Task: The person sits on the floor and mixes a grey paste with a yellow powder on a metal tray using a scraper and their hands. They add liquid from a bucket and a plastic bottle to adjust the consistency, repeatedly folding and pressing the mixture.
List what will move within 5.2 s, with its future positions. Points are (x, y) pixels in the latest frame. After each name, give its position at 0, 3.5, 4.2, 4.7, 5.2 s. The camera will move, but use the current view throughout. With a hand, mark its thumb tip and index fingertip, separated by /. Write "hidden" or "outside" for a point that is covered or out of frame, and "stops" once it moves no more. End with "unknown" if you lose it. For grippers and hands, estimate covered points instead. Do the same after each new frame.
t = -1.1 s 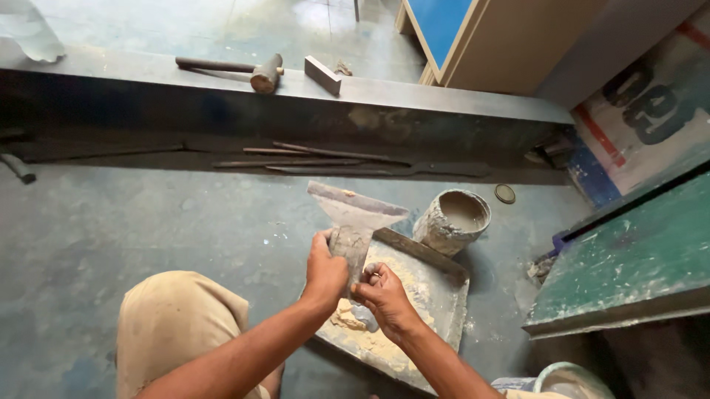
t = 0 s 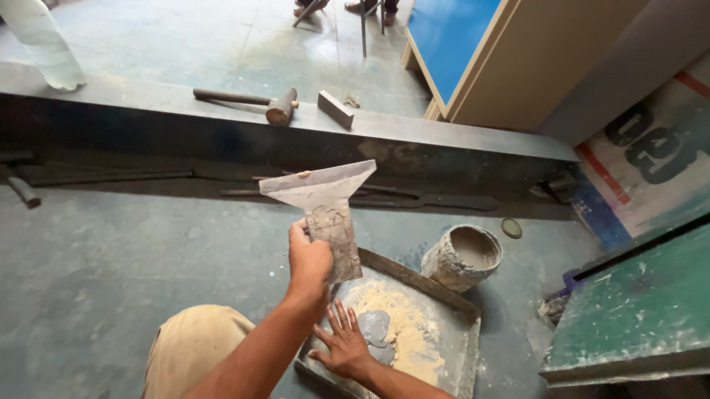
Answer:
wide metal scraper: (326, 208) hidden (363, 285) (345, 217) (355, 244)
small metal scraper blade: hidden outside (371, 362) (368, 336) (368, 337)
right hand: (310, 355)/(312, 323) outside (377, 346)/(375, 352) (371, 329)/(377, 332) (377, 322)/(376, 319)

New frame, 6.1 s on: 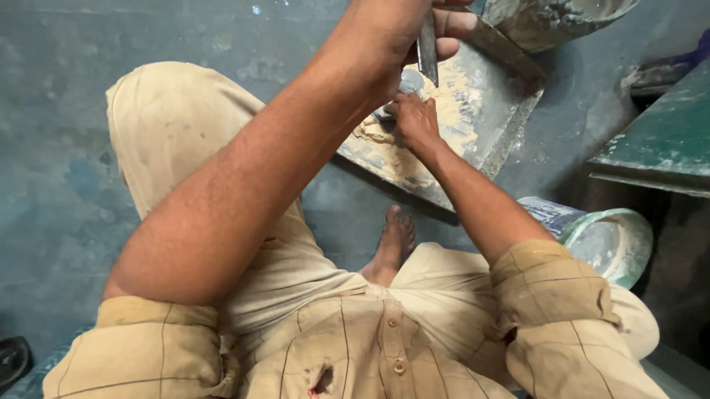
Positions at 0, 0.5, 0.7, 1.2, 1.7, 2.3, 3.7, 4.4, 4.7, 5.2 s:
wide metal scraper: (427, 47) (419, 41) (425, 49) outside outside outside hidden (344, 43) stops
small metal scraper blade: (387, 111) (411, 131) (436, 129) hidden hidden hidden hidden hidden hidden hidden
blue-green plastic bottle: hidden hidden hidden (32, 391) (32, 391) (32, 391) (32, 391) outside outside hidden
lump of grey paste: (404, 89) (399, 105) (403, 110) (402, 105) stops
left hand: outside outside outside outside/(500, 10) outside outside (130, 347)/(122, 345) unknown
right hand: (391, 122)/(385, 112) (433, 140)/(413, 126) (451, 138)/(435, 120) (378, 125)/(387, 117) (422, 162)/(425, 142) (451, 165)/(447, 126) unknown

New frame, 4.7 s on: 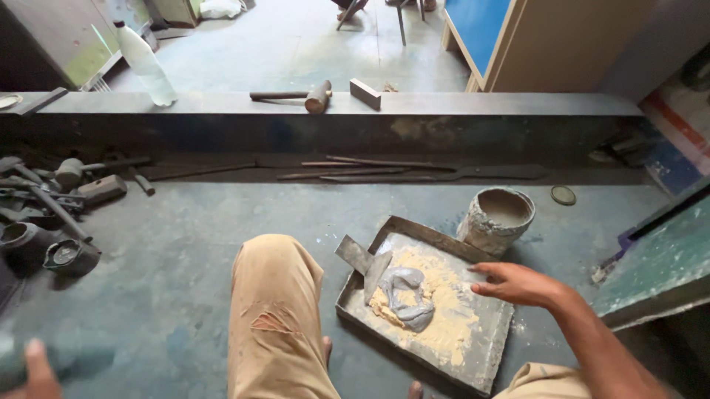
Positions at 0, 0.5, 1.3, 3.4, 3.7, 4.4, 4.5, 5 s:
blue-green plastic bottle: (55, 360) (265, 113) (325, 294) (345, 321) (340, 329) (343, 317) stops
left hand: (38, 338)/(7, 340) (272, 99)/(260, 83) (353, 294)/(346, 283) (377, 305)/(365, 305) (352, 306)/(369, 311) (376, 305)/(362, 302) stops
right hand: (473, 288)/(472, 269) (462, 278)/(461, 255) (457, 284)/(461, 268) (444, 272)/(446, 258) (449, 279)/(452, 264) (452, 277)/(457, 263) stops

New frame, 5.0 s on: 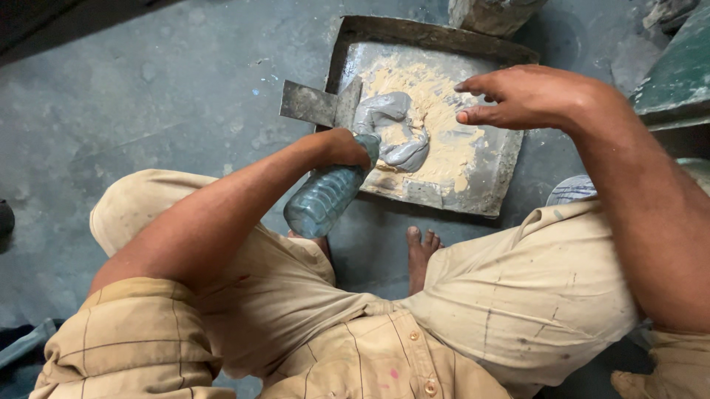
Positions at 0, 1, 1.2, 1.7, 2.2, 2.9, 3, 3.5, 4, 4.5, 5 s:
left hand: (366, 168)/(348, 164) (359, 169)/(362, 166) (358, 156)/(363, 150) (369, 161)/(358, 160) (355, 166)/(367, 162) (364, 173)/(346, 168) (364, 173)/(346, 168) (362, 170)/(347, 166) (342, 163)/(365, 162) (364, 153)/(352, 149) (363, 150)/(348, 144)
right hand: (461, 121)/(464, 85) (460, 116)/(459, 85) (459, 102)/(461, 72) (457, 108)/(457, 76) (460, 113)/(460, 81) (460, 125)/(462, 87) (460, 125)/(463, 86) (460, 123)/(462, 87) (454, 110)/(456, 79) (454, 104)/(456, 74) (452, 101)/(455, 70)

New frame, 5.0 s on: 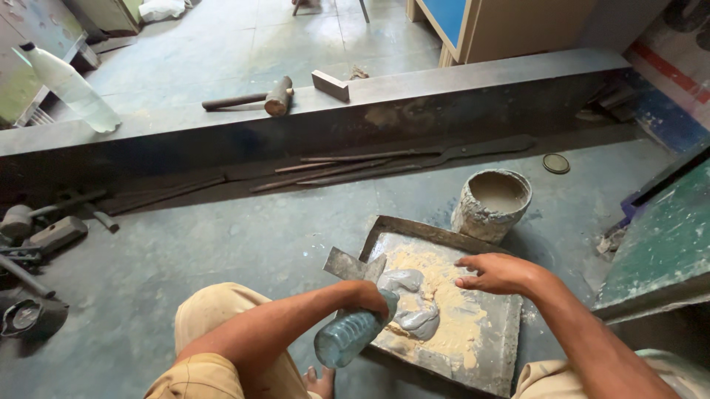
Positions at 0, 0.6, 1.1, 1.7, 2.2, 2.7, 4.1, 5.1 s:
wide metal scraper: (357, 268) (357, 268) (357, 268) (357, 268) (357, 268) (364, 267) hidden (353, 218)
small metal scraper blade: (434, 360) (434, 360) (434, 360) (434, 360) hidden hidden (406, 298) (418, 314)
blue-green plastic bottle: (353, 331) (352, 330) (369, 225) (312, 214) (300, 227) stops
left hand: (384, 319)/(371, 313) (387, 313)/(373, 303) (378, 238)/(378, 224) (320, 215)/(308, 195) (303, 276)/(294, 273) (357, 252)/(352, 253) unknown
right hand: (457, 284)/(458, 264) (457, 285)/(459, 263) (468, 305)/(467, 283) (474, 348)/(474, 326) (461, 358)/(456, 334) (443, 362)/(436, 338) (417, 286)/(421, 295) (434, 303)/(434, 309)

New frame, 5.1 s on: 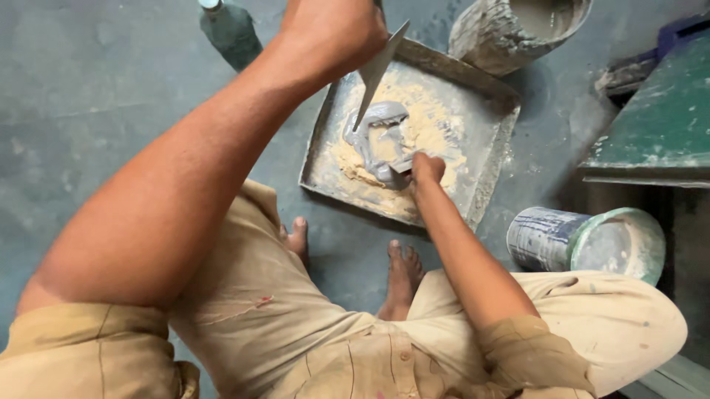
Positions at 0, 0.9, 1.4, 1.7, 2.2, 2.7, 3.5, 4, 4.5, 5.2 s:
wide metal scraper: (375, 67) (377, 76) (378, 78) (380, 81) (376, 89) (372, 96) (368, 91) (371, 87) (365, 99) (367, 101)
small metal scraper blade: (403, 165) (392, 145) (386, 134) (383, 125) (398, 146) (389, 138) (376, 134) (376, 130) (401, 181) (421, 115)
left hand: (373, 14)/(367, 14) (373, 30)/(368, 24) stops
right hand: (417, 149)/(414, 154) (390, 138)/(389, 135) (394, 141)/(389, 138) (385, 130)/(385, 129) (403, 152)/(405, 148) (396, 150)/(389, 144) (377, 146)/(379, 139) (382, 131)/(386, 129) (415, 162)/(421, 169) (414, 111)/(418, 106)

